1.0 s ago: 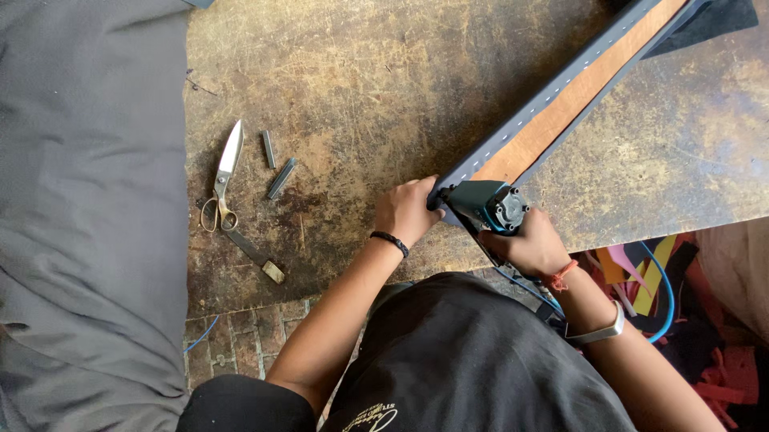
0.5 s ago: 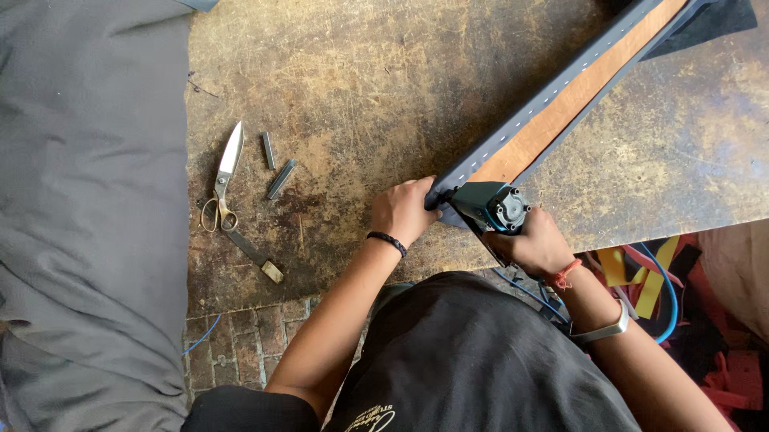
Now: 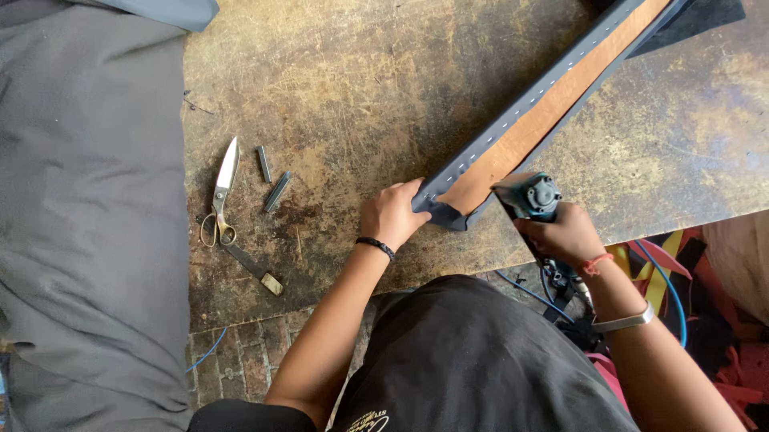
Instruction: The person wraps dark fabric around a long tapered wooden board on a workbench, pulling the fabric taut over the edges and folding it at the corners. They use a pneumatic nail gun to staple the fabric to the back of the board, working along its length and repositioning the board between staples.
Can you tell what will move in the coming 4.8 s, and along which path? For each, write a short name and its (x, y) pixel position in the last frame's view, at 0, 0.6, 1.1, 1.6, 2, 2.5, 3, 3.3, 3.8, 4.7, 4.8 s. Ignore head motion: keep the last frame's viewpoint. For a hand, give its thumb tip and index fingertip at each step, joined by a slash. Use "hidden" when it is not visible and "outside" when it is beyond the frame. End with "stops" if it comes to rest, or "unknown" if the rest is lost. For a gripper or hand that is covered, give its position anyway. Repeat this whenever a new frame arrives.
long wooden board wrapped in dark fabric: (565, 96) (601, 59) (568, 76) (515, 104) (450, 18) (458, 115) (488, 135) (493, 147) (489, 131) (525, 133) (523, 131)
blue pneumatic staple gun: (532, 206) (580, 174) (582, 184) stops
left hand: (427, 216)/(424, 181) (433, 220)/(427, 178) (407, 218)/(395, 182) (395, 184)/(387, 173) (439, 112)/(439, 106) (430, 158)/(434, 107) (488, 173)/(484, 117) (482, 191)/(482, 130) (495, 159)/(475, 112) (572, 33)/(563, 17) (580, 23)/(571, 4)
right hand: (520, 223)/(535, 230) (566, 175)/(571, 151) (562, 86)/(553, 67) (506, 69)/(521, 50) outside (491, 94)/(484, 101) (510, 128)/(493, 138) (559, 91)/(534, 104) (549, 54)/(544, 56) (602, 34)/(583, 38) (595, 40)/(578, 47)

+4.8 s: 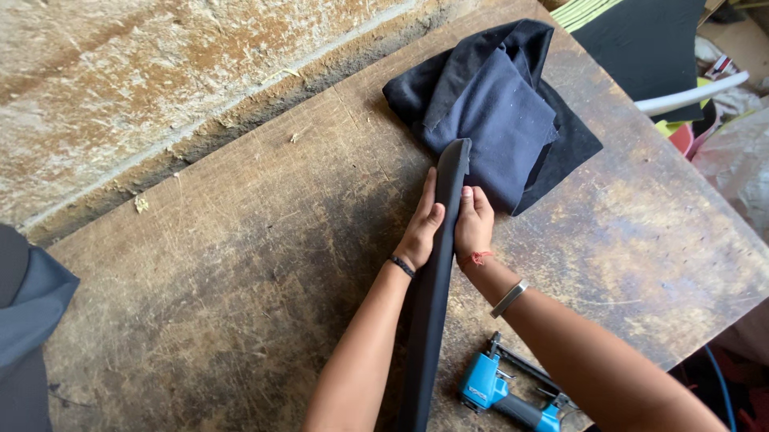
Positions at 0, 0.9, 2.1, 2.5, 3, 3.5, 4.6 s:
long wooden board wrapped in dark fabric: (431, 298) (424, 307) (393, 305) (391, 311) (393, 309) (389, 307) (411, 312)
blue pneumatic staple gun: (509, 390) (509, 390) (493, 199) (474, 208) (486, 188) (467, 187) (497, 255)
left hand: (440, 205)/(431, 169) (458, 221)/(436, 175) (406, 221)/(391, 166) (400, 231)/(386, 173) (403, 237)/(388, 173) (402, 237)/(382, 177) (442, 221)/(410, 173)
right hand: (468, 188)/(456, 196) (463, 179)/(452, 189) (461, 209)/(462, 185) (451, 223)/(450, 202) (460, 198)/(456, 188) (456, 205)/(465, 200) (437, 267)/(428, 271)

